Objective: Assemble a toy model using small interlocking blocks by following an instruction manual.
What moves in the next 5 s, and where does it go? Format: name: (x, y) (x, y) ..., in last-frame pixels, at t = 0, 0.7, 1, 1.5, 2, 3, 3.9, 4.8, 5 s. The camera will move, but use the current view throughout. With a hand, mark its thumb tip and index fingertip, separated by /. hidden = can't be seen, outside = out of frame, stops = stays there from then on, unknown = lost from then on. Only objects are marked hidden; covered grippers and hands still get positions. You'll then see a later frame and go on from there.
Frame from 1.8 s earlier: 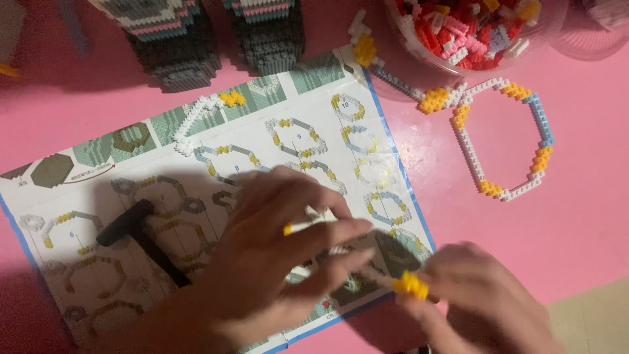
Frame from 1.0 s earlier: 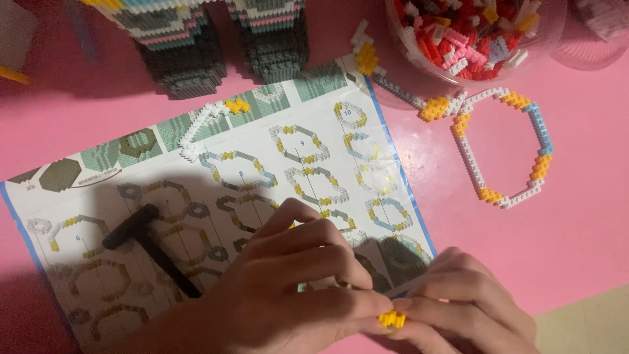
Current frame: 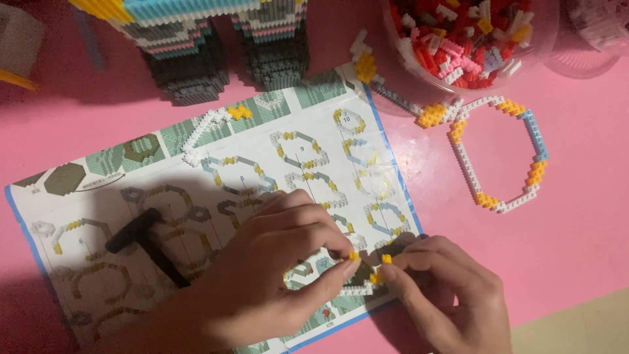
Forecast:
white block strip with yellow corner: (366, 286) (366, 286) (366, 286) (366, 286) (366, 286) outside (356, 275) (396, 310) (397, 300)
small yellow block: (386, 260) (411, 293) (428, 314) (542, 125) hidden hidden hidden hidden hidden
small yellow block: (354, 257) (376, 313) hidden hidden hidden hidden (348, 281) (337, 262) (344, 260)
left hand: (358, 264)/(347, 257) (381, 319)/(372, 316) (359, 314)/(352, 266) (302, 254)/(300, 254) (314, 281)/(309, 262) outside (354, 280)/(353, 272) (343, 279)/(352, 250) (332, 261)/(349, 237)
right hand: (385, 274)/(387, 275) (366, 332)/(378, 303) (416, 332)/(424, 304) (538, 132)/(542, 115) (470, 63)/(466, 37) (449, 316)/(475, 319) (354, 283)/(371, 258) (395, 300)/(396, 279) (389, 282)/(385, 271)

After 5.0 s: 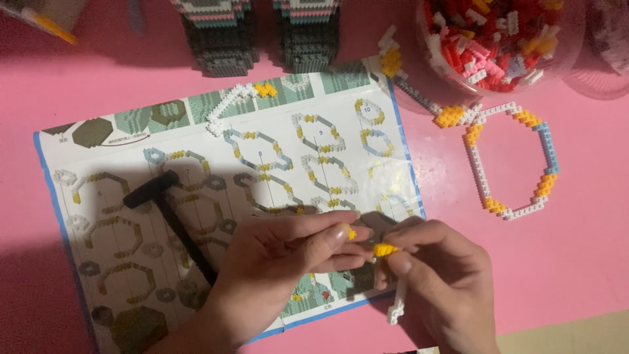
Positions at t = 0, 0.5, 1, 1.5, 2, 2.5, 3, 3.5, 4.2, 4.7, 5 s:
white block strip with yellow corner: (397, 276) (384, 278) (382, 278) (381, 277) (375, 274) (374, 272) (381, 277) (383, 278) (379, 277) (381, 276) (385, 278)
small yellow block: (351, 234) (357, 242) (358, 243) (358, 241) (356, 239) (355, 236) (360, 239) stops
left hand: (340, 232)/(357, 215) (346, 242)/(355, 224) (342, 245)/(360, 229) (343, 242)/(357, 225) (343, 240)/(357, 226) (343, 237)/(357, 224) (345, 242)/(360, 227) stops
right hand: (392, 258)/(389, 248) (385, 244)/(387, 246) (381, 240)/(378, 251) (380, 238)/(380, 250) (376, 238)/(375, 242) (376, 237)/(377, 241) (378, 240)/(383, 247) (380, 238)/(382, 246) (375, 240)/(377, 247) (380, 237)/(384, 245) (381, 237)/(386, 247)

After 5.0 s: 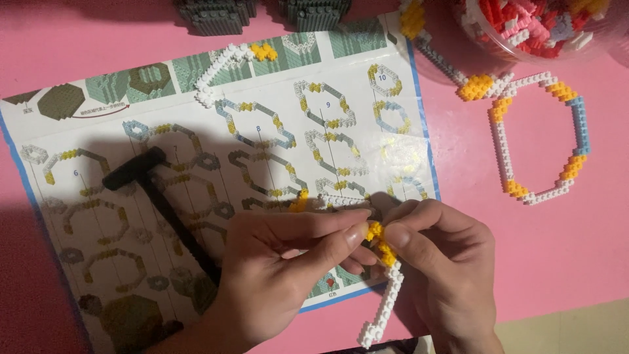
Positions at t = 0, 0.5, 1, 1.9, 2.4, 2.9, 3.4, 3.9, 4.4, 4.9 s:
white block strip with yellow corner: (393, 274) (390, 272) (374, 270) (374, 280) (375, 286) (372, 288) (377, 287) stops
small yellow block: (370, 234) (369, 234) (365, 234) (375, 252) (383, 251) (381, 252) (387, 256) stops
left hand: (353, 235)/(366, 217) (354, 235)/(367, 219) (349, 235)/(365, 217) (380, 260)/(371, 244) (381, 258)/(382, 253) (377, 260)/(379, 254) (381, 261)/(384, 257) (379, 259)/(379, 254) (387, 267)/(384, 259) (382, 263)/(383, 256)
right hand: (391, 231)/(397, 243) (389, 230)/(393, 239) (381, 233)/(386, 238) (378, 271)/(414, 272) (387, 270)/(434, 283) (385, 269)/(438, 290) (387, 272)/(450, 294) (391, 274)/(451, 293) (387, 272)/(435, 286) (389, 272)/(449, 288)

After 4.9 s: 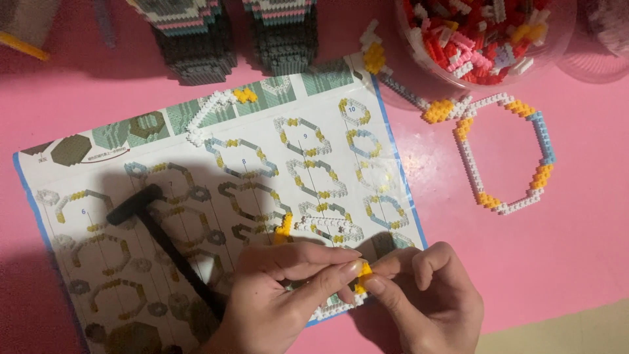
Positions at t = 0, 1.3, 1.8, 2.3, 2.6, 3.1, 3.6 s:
small yellow block: (363, 265) (360, 257) (371, 257) (368, 254) (368, 253) (366, 248) (365, 246)
short white block strip: (327, 226) (345, 245) (351, 254) (353, 252) stops
left hand: (355, 272)/(356, 266) (329, 242)/(328, 236) (338, 239)/(335, 245) (338, 243)/(342, 244) (341, 240)/(342, 241) (342, 236)/(341, 239) (345, 231)/(340, 237)
right hand: (368, 282)/(423, 294) (353, 268)/(368, 256) (362, 262)/(372, 260) (359, 256)/(372, 255) (356, 254)/(371, 255) stops

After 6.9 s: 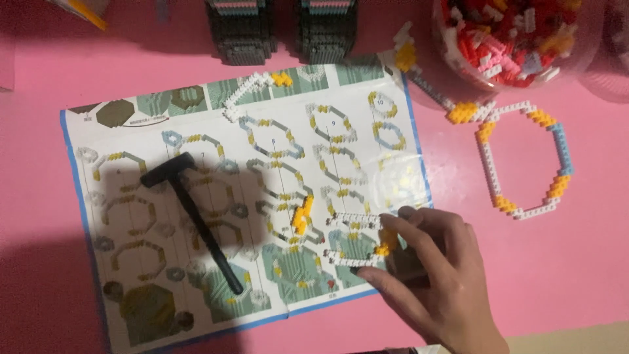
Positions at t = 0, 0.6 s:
white block strip with yellow corner: (371, 258) (373, 272)
right hand: (363, 278)/(389, 219) (369, 291)/(393, 228)

